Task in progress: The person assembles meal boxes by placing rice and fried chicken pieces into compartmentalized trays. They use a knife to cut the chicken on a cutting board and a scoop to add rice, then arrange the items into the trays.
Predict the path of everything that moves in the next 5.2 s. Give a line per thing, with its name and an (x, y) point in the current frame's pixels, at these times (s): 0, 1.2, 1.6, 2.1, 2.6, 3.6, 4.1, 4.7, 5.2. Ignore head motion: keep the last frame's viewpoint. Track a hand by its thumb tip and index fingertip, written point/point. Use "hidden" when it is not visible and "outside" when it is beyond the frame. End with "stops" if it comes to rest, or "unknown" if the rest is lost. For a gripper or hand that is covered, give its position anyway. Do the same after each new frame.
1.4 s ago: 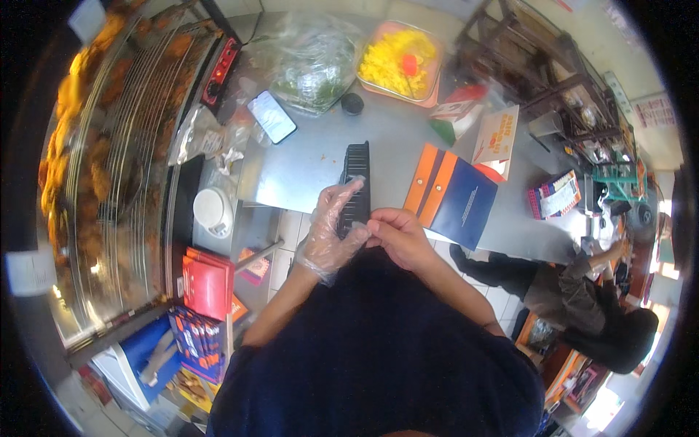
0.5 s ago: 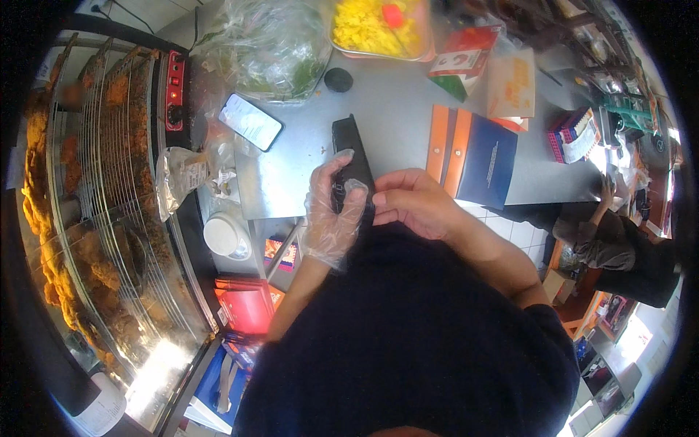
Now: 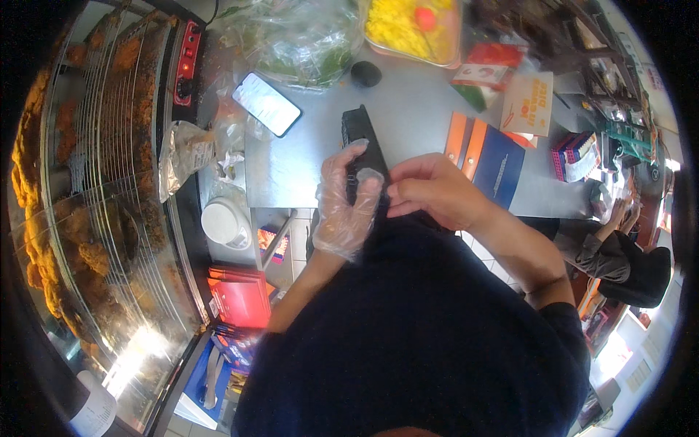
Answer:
black three-compartment tray: (362, 153) (320, 141) (351, 125) (343, 121) (336, 144) (309, 175) (353, 159) (385, 149) (385, 149)
black three-compartment tray: (375, 153) (359, 121) (390, 104) (378, 100) (363, 129) (365, 176) (535, 196) (535, 174) (535, 174)
left hand: (374, 178)/(356, 147) (236, 85)/(217, 80) (249, 134)/(228, 123) (419, 182)/(411, 136) (390, 186)/(379, 155) (278, 174)/(274, 152) (297, 150)/(285, 141) (451, 183)/(438, 168) (467, 188)/(451, 173)
right hand: (394, 186)/(385, 185) (405, 170)/(390, 171) (441, 171)/(424, 168) (430, 176)/(417, 174) (409, 166)/(398, 173) (359, 149)/(359, 157) (541, 219)/(540, 220) (449, 172)/(487, 155) (534, 200)/(550, 169)

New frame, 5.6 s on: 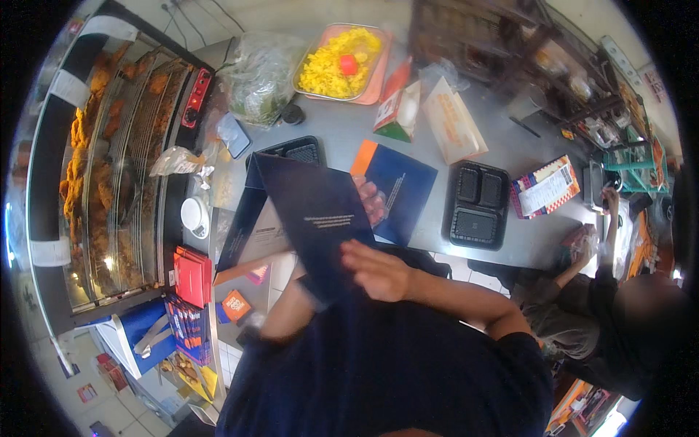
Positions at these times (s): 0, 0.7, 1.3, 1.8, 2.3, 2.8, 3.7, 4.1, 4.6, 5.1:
black three-compartment tray: (293, 153) (293, 153) (323, 134) (270, 187) (290, 178) (291, 176) (290, 174) (283, 171) stops
navy and orange cardboard meal box: (300, 219) (286, 224) (232, 216) (253, 162) (269, 147) (267, 132) stops
navy and orange cardboard meal box: (395, 191) (395, 191) (395, 191) (395, 191) (395, 191) (395, 191) (395, 189) (404, 192) (369, 160) (397, 218)
left hand: (344, 182)/(360, 181) (242, 229)/(248, 222) (208, 233)/(207, 228) (243, 185)/(242, 180) (265, 173)/(248, 160) (294, 186)/(306, 157) (309, 180)/(306, 157) (344, 197)/(348, 188) (359, 207)/(347, 196) (344, 194)/(341, 183)
right hand: (363, 266)/(358, 253) (341, 216)/(343, 211) (357, 143)/(363, 137) (295, 188)/(307, 168) (332, 215)/(339, 196) (333, 220)/(332, 212) (339, 190)/(361, 167) (374, 181)/(418, 170) (408, 216)/(415, 187) (457, 211)/(485, 192)

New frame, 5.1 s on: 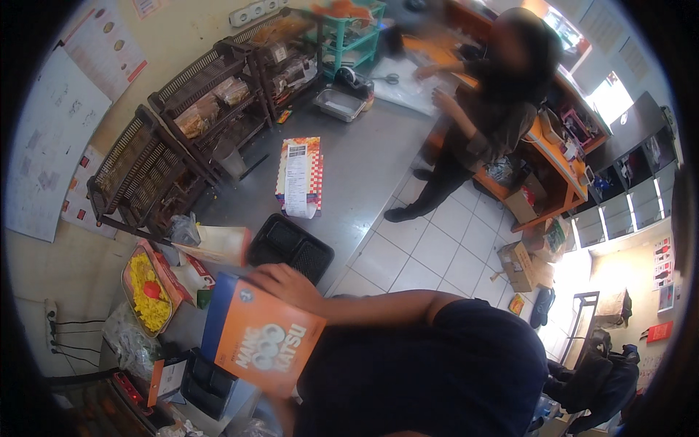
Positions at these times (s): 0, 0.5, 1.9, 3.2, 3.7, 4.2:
black three-compartment tray: (292, 250) (292, 250) (261, 337) (263, 311) (263, 314) (256, 307)
navy and orange cardboard meal box: (262, 336) (251, 349) (219, 334) (208, 324) stops
left hand: (243, 353)/(237, 348) (241, 372)/(235, 366) (234, 346)/(221, 340) (253, 350)/(239, 341) (280, 350)/(260, 351) (265, 341)/(261, 338)
right hand: (262, 298)/(254, 268) (287, 324)/(272, 318) (296, 338)/(290, 338) (261, 312)/(263, 301) (262, 311)/(262, 303) (255, 302)/(243, 293)

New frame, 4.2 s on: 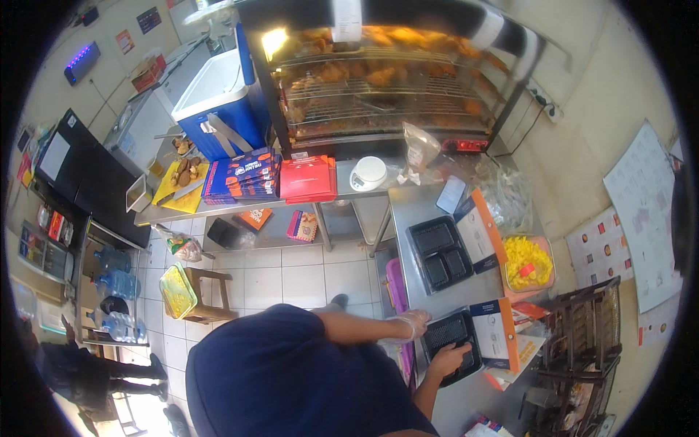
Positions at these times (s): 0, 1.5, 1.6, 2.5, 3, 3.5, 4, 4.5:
black three-compartment tray: (452, 346) hidden hidden hidden hidden (456, 319) stops
white wrapped rice ball: hidden hidden hidden (238, 136) (235, 115) (263, 190) (440, 351) (448, 324)
left hand: (423, 326)/(426, 322) (159, 169)/(180, 146) (153, 166)/(173, 144) (135, 146)/(153, 135) (197, 86)/(202, 90) (255, 91)/(256, 88) (232, 88)/(233, 84) (249, 141)/(265, 143)
right hand: (454, 346)/(468, 344) (195, 159)/(193, 152) (190, 138)/(188, 132) (241, 146)/(243, 140) (238, 112)/(231, 110) (273, 209)/(294, 206) (440, 349)/(453, 362) (453, 341)/(456, 345)

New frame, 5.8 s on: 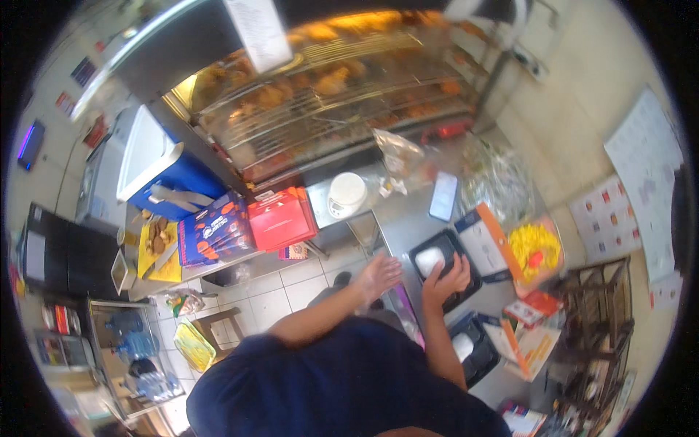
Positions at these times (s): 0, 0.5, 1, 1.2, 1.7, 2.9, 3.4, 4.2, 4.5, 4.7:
left hand: (379, 249)/(393, 259) (299, 242)/(325, 234) (296, 237)/(327, 220) (293, 243)/(330, 221) (274, 251)/(309, 229) (292, 329)/(290, 326) (297, 277)/(297, 280) (289, 292)/(291, 305) (280, 295)/(282, 307) (269, 305)/(271, 314)
right hand: (439, 262)/(457, 255) (349, 289)/(356, 271) (352, 295)/(353, 293) (350, 300)/(350, 298) (335, 310)/(334, 305) (361, 299)/(361, 292) (353, 315)/(359, 317) (357, 298)/(360, 297) (364, 298)/(366, 296) (369, 296)/(371, 295)

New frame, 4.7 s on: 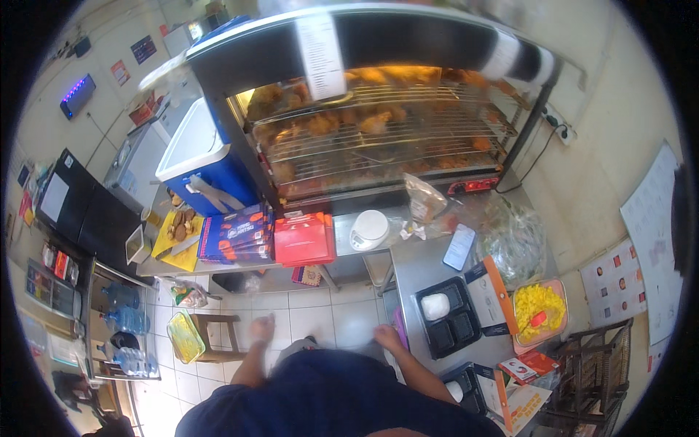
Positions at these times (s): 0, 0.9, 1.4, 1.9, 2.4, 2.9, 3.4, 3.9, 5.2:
small fried chicken pieces: hidden (175, 233) (175, 233) (185, 233) (184, 237) (215, 238) (227, 251) (444, 286) (419, 313)
left hand: (273, 315)/(273, 324) (227, 312)/(232, 317) (169, 270)/(176, 274) (184, 237)/(181, 239) (173, 226)/(180, 229) (205, 233)/(205, 227) (213, 231)/(220, 235) (451, 283)/(447, 288) (427, 60)/(414, 49)
right hand: (372, 330)/(374, 330) (338, 328)/(343, 327) (275, 303)/(281, 302) (204, 269)/(209, 265) (215, 277)/(221, 274) (220, 286)/(226, 284) (270, 326)/(277, 324) (355, 409)/(358, 409) (402, 401)/(400, 402)

